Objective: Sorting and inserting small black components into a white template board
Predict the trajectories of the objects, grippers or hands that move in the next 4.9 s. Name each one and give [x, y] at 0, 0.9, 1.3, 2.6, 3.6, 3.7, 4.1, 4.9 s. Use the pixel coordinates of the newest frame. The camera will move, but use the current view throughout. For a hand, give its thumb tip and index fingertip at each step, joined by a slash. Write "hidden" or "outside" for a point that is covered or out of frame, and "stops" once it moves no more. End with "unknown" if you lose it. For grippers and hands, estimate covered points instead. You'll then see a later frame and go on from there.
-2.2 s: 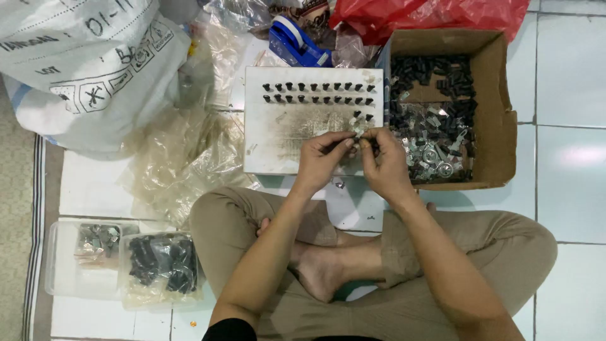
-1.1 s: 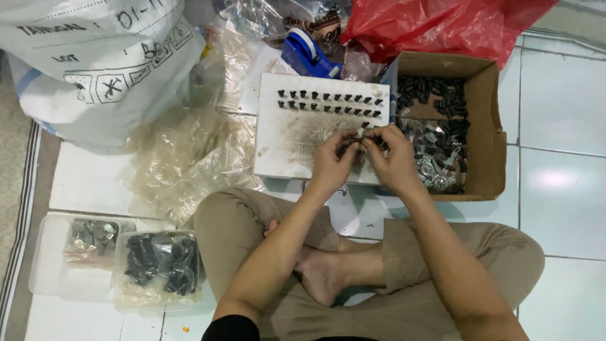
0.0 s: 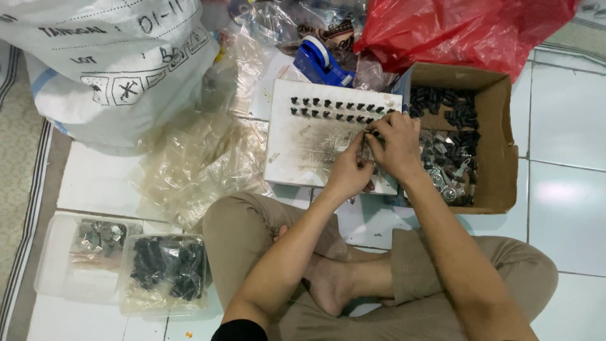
left hand: [370, 164]/[363, 134] [425, 193]/[422, 193] [455, 143]/[457, 140] [442, 141]/[442, 137] [377, 157]/[378, 149] stops
right hand: [368, 138]/[372, 129] [452, 178]/[458, 177] [449, 173]/[448, 175] [457, 140]/[453, 137] [423, 148]/[425, 132] [406, 152]/[408, 137] [390, 150]/[391, 141] [383, 157]/[382, 154]

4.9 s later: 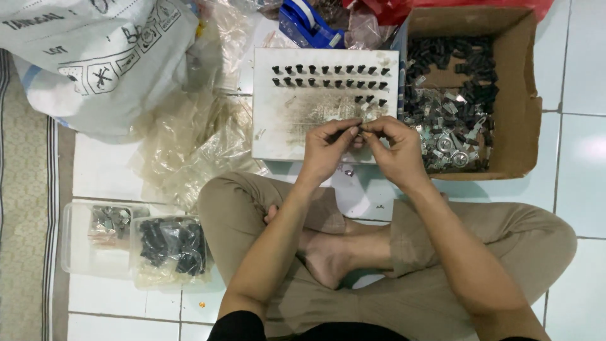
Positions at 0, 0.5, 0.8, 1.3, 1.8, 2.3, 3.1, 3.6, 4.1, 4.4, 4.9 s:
small black plastic component: [361, 128] [358, 119] [351, 98] [343, 98] [351, 95] stops
left hand: [360, 129]/[361, 120] [355, 125]/[355, 113] [346, 122]/[338, 99] [349, 129]/[336, 98] [351, 126]/[337, 97] [382, 140]/[364, 160] [438, 122]/[441, 120] [449, 112]/[449, 106] [434, 116]/[433, 111] [462, 113]/[463, 108] [367, 130]/[374, 126]
right hand: [366, 132]/[363, 128] [361, 123]/[363, 115] [356, 99]/[355, 94] [351, 100]/[350, 94] [372, 92]/[372, 81] [480, 136]/[487, 135] [476, 115]/[469, 113] [460, 106]/[457, 109] [451, 107]/[449, 114] [464, 97]/[464, 96] [402, 121]/[400, 116]

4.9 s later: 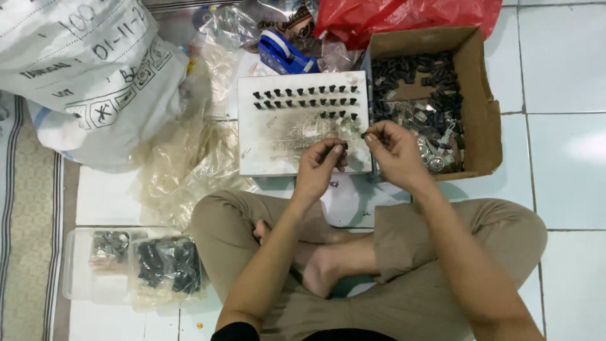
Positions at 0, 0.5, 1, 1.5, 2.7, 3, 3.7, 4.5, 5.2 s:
small black plastic component: [344, 146] [347, 144] [350, 147] [346, 140] [315, 119] [314, 119] [321, 117] stops
left hand: [338, 148]/[344, 144] [340, 143]/[343, 138] [344, 146]/[348, 141] [339, 142]/[342, 135] [321, 140]/[312, 119] [315, 135]/[306, 117] [396, 167]/[394, 155] [436, 119]/[438, 121] [438, 120]/[439, 114]
right hand: [367, 137]/[365, 133] [354, 144]/[353, 142] [354, 149]/[351, 147] [348, 145]/[348, 139] [321, 123]/[320, 113] [321, 123]/[318, 111] [443, 144]/[456, 126] [456, 137]/[450, 139] [449, 119]/[448, 119]

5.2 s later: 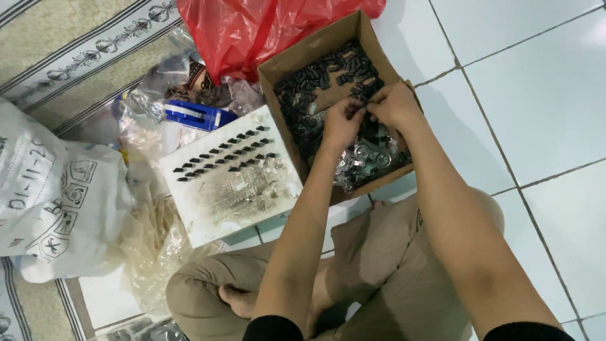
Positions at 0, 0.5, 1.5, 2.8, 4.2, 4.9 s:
small black plastic component: hidden hidden [277, 184] [274, 187] [227, 170] [231, 169]
left hand: [365, 110]/[365, 103] [359, 120]/[361, 114] [271, 193]/[271, 182] [269, 195]/[265, 186] [231, 201]/[216, 180] [217, 192]/[220, 196]
right hand: [370, 109]/[372, 107] [368, 113]/[366, 111] [293, 175]/[288, 164] [278, 192]/[269, 190] [233, 168]/[230, 165] [227, 161]/[222, 153]

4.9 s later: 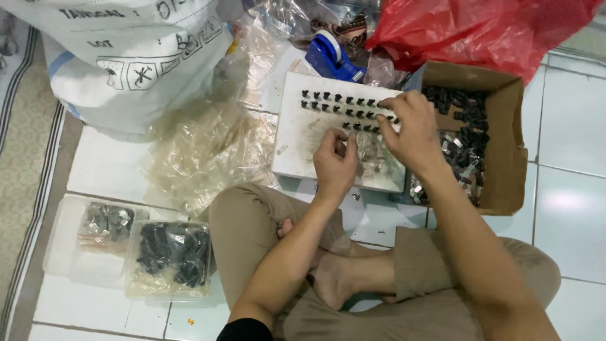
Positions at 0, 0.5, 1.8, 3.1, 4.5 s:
left hand: [350, 137]/[348, 142] [413, 177]/[412, 178] [450, 148]/[449, 141] [448, 155]/[439, 157] [392, 160]/[390, 151]
right hand: [379, 118]/[382, 108] [476, 175]/[480, 167] [467, 160]/[463, 154] [460, 151]/[460, 156] [404, 159]/[403, 153]

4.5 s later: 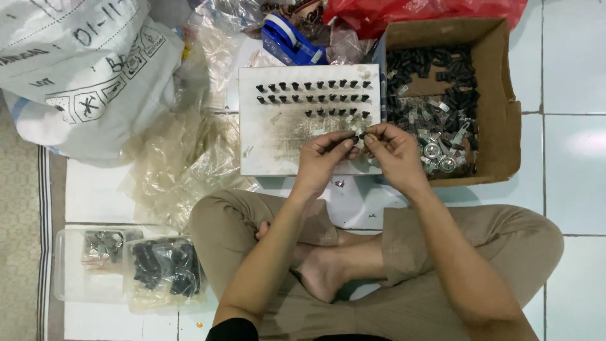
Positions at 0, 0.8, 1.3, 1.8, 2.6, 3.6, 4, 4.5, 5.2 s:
small black plastic component: [358, 137] [360, 138] [360, 126] [304, 115] [297, 116] [303, 110] stops
left hand: [352, 142]/[350, 133] [359, 141]/[359, 131] [354, 136]/[355, 125] [289, 137]/[284, 114] [298, 138]/[293, 114] [357, 146]/[348, 152] [437, 140]/[435, 134] [452, 98]/[470, 81] [447, 104]/[453, 98]
right hand: [366, 138]/[365, 133] [364, 140]/[364, 137] [362, 134]/[362, 125] [307, 111]/[305, 106] [305, 119]/[301, 109] [466, 144]/[470, 135] [471, 134]/[461, 127] [471, 131]/[461, 125] [475, 124]/[470, 111]

